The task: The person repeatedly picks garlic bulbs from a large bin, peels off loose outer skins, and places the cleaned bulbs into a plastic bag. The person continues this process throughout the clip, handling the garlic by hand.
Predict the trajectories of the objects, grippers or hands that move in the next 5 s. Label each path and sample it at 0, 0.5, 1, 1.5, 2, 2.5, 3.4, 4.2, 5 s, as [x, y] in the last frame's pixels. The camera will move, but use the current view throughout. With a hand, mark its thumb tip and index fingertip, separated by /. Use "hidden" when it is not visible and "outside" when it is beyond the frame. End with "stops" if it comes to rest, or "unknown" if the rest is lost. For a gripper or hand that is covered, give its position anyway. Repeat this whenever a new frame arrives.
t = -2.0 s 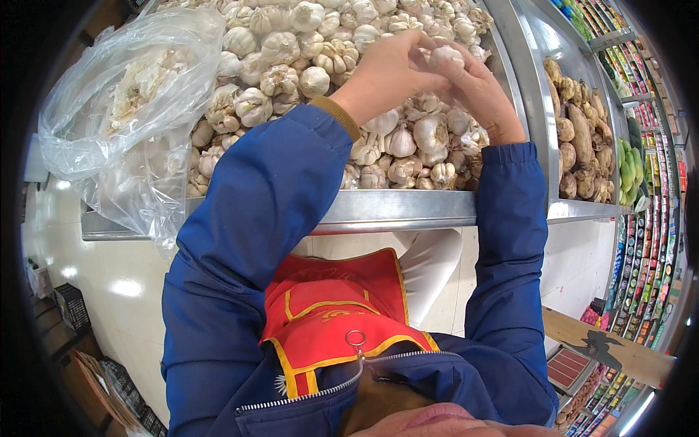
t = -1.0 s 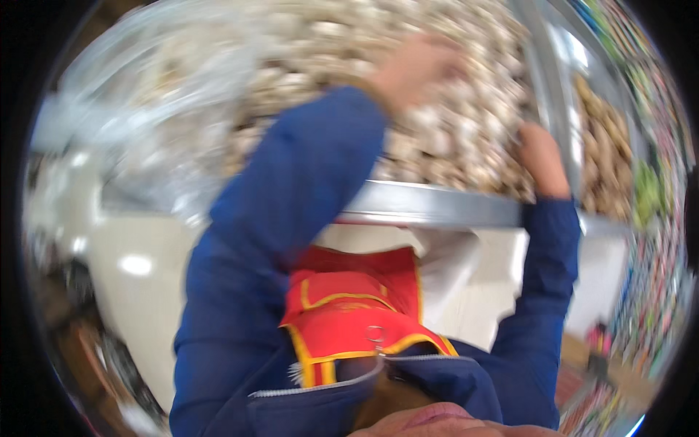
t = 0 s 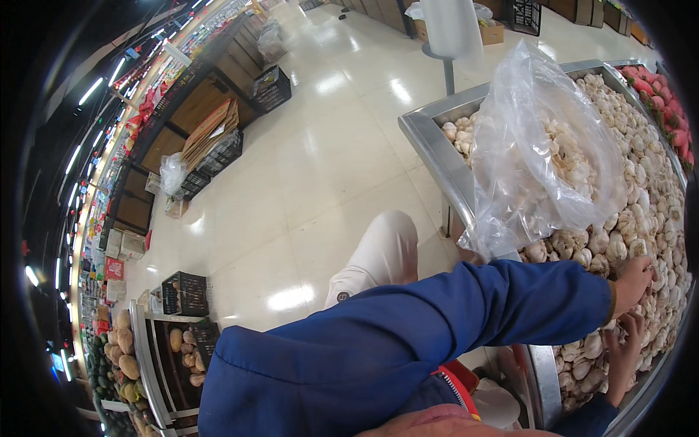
left hand: [648, 275]/[651, 279] [650, 289]/[649, 296] [650, 286]/[648, 287] [654, 302]/[646, 302] [651, 308]/[647, 305] [640, 312]/[645, 303] [644, 311]/[647, 304] [641, 322]/[639, 319] [648, 305]/[647, 307]
right hand: [619, 329]/[625, 319] [597, 331]/[608, 316] [629, 321]/[637, 311] [649, 323]/[661, 304] [654, 323]/[663, 309] [651, 319]/[663, 302] [647, 318]/[656, 302] [644, 325]/[659, 305] [652, 323]/[657, 305]

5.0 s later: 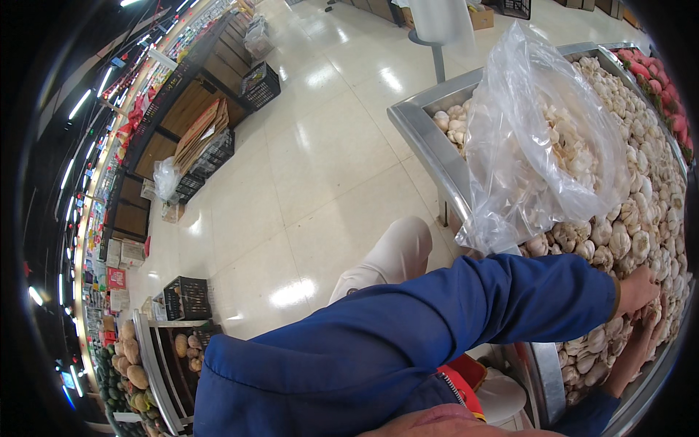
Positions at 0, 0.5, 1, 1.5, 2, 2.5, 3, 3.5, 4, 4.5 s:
white garlic bulb: [651, 311] [652, 306] [651, 311] [654, 307] [649, 313] [645, 325] [645, 312] hidden hidden hidden
left hand: [652, 296]/[651, 298] [643, 304]/[645, 302] [644, 305]/[643, 305] [646, 307]/[643, 306] [647, 299]/[642, 299] [651, 311]/[647, 315] [650, 305]/[646, 299] [653, 285]/[652, 284] stops
right hand: [656, 315]/[661, 296] [651, 314]/[661, 294] [658, 315]/[658, 296] [656, 313]/[667, 295] [651, 310]/[655, 295] [660, 321]/[650, 302] [643, 307]/[660, 291] [636, 308]/[638, 298] [590, 335]/[604, 308] [593, 333]/[607, 303]

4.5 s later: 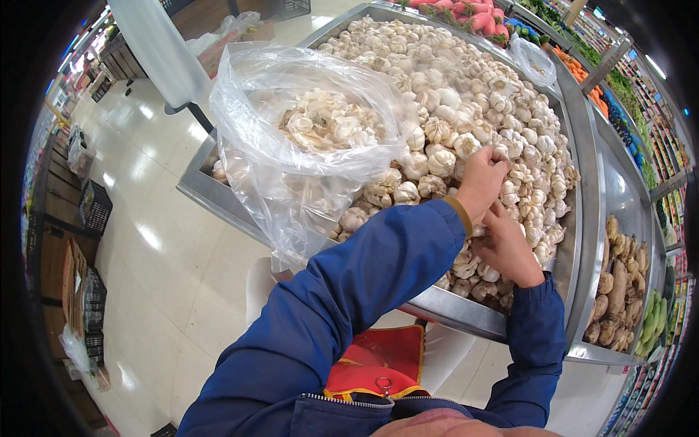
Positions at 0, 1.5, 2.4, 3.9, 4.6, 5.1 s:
white garlic bulb: [481, 231] [527, 187] [531, 189] [530, 182] [527, 189] [530, 189]
left hand: [508, 164]/[507, 164] [515, 175]/[511, 183] [524, 202]/[527, 199] [522, 179]/[522, 181] [530, 210]/[518, 200] [524, 201]/[522, 201]
right hand: [478, 245]/[470, 215] [525, 191]/[528, 174] [539, 188]/[531, 176] [543, 188]/[534, 178] [539, 186]/[528, 177] [540, 187]/[529, 181]

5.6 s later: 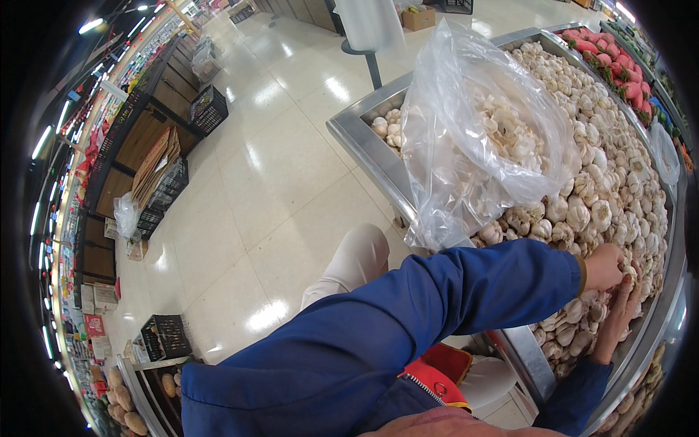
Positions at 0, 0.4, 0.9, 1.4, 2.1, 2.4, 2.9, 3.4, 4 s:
left hand: [617, 274]/[617, 275] [620, 282]/[619, 281] [629, 272]/[620, 284] [629, 266]/[621, 280] [622, 285]/[613, 292] [616, 283]/[611, 288] [621, 282]/[617, 290] [619, 288]/[618, 286] [618, 281]/[619, 283]
right hand: [631, 278]/[631, 266] [636, 281]/[620, 279] [638, 283]/[629, 268] [633, 282]/[636, 266] [637, 286]/[629, 260] [629, 279]/[625, 261] [637, 283]/[634, 263] stops

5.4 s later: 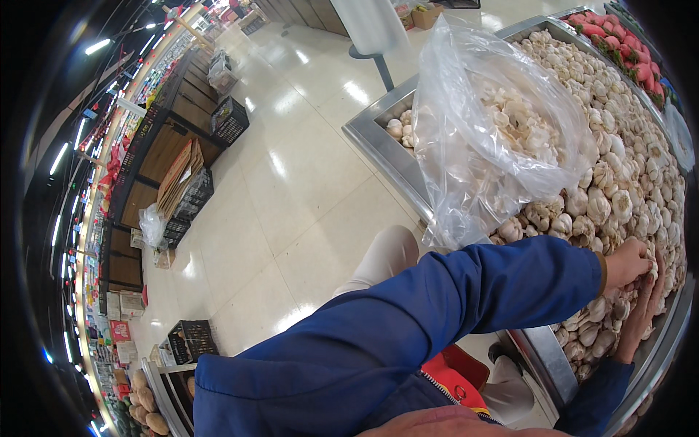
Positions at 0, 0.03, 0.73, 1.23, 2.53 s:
left hand: [649, 263]/[648, 272] [649, 262]/[648, 270] [649, 271]/[646, 272] [647, 269]/[643, 273] [638, 218]/[638, 227]
right hand: [655, 277]/[659, 253] [655, 276]/[659, 252] [657, 280]/[666, 257] [651, 278]/[660, 253] [637, 312]/[657, 313]

